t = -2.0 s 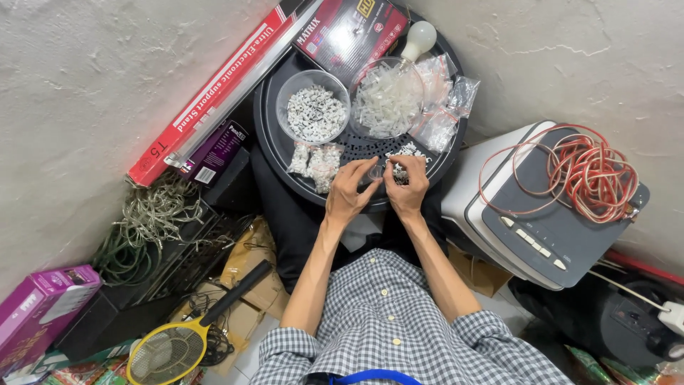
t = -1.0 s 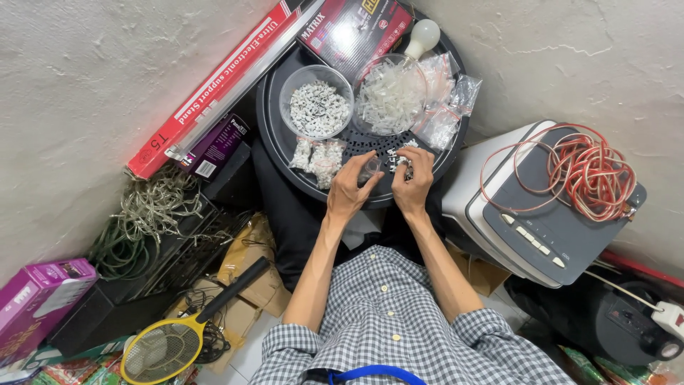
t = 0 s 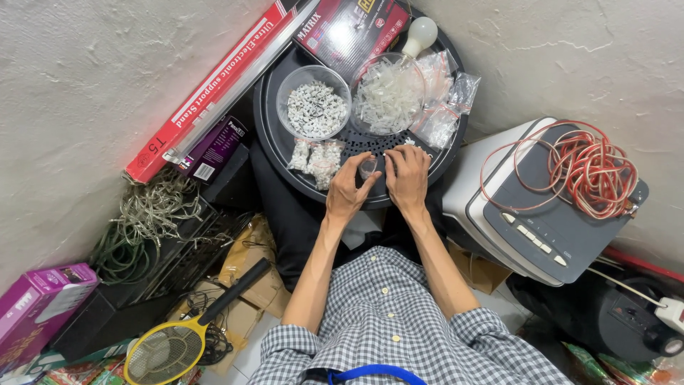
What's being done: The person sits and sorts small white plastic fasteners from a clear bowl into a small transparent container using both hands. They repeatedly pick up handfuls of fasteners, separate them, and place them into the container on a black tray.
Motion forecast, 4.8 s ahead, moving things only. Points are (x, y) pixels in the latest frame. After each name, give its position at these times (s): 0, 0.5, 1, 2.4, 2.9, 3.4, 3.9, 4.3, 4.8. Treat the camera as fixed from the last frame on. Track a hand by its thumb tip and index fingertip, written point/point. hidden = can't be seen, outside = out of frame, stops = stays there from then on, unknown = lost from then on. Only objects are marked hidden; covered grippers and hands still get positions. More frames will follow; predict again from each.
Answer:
small clear plastic bag: (368, 167) (366, 174) (367, 170) (370, 168) (368, 175) (370, 177) (370, 173) (379, 167) (400, 153)
left hand: (381, 173)/(371, 153) (383, 174)/(373, 157) (382, 174)/(376, 153) (382, 173)/(374, 152) (368, 166)/(371, 148) (383, 175)/(380, 157) (373, 175)/(377, 154) (378, 178)/(379, 157) (381, 174)/(372, 152)
right hand: (387, 155)/(385, 152) (401, 151)/(395, 147) (394, 154)/(388, 153) (397, 158)/(394, 154) (392, 156)/(392, 144) (393, 156)/(399, 158) (373, 174)/(373, 174) (393, 158)/(393, 161) (410, 151)/(408, 151)

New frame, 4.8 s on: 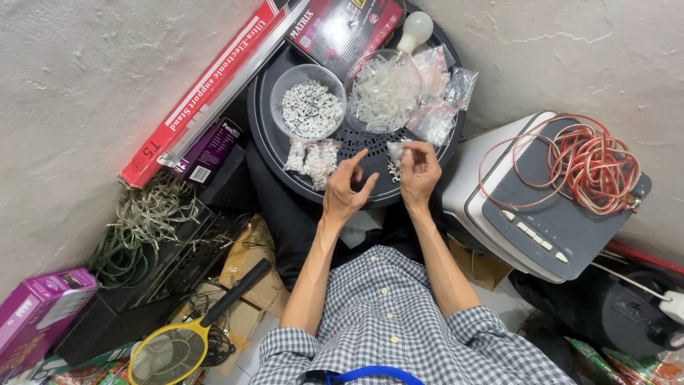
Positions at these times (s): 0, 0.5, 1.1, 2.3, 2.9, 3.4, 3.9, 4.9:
small clear plastic bag: (397, 151) (363, 168) (361, 167) (367, 172) (361, 168) stops
right hand: (406, 149)/(405, 149) (363, 172)/(361, 162) (390, 168)/(380, 158) (367, 181)/(371, 152) (361, 187)/(369, 180) (366, 175)/(367, 175) (366, 181)/(366, 175) (385, 162)/(385, 159)

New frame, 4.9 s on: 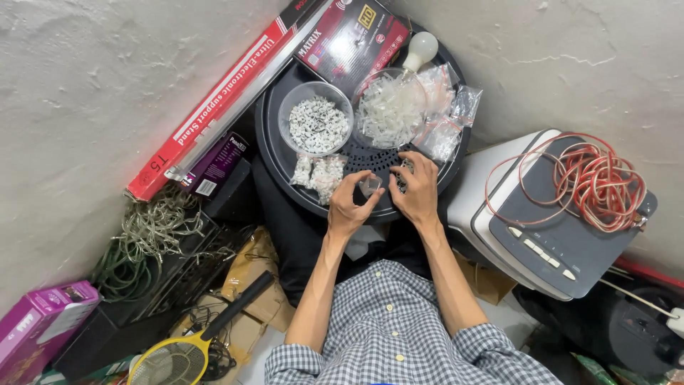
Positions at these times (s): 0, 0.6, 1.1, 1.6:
right hand: (392, 174)/(392, 172) (394, 175)/(390, 172) (388, 181)/(389, 165) (416, 157)/(415, 149)

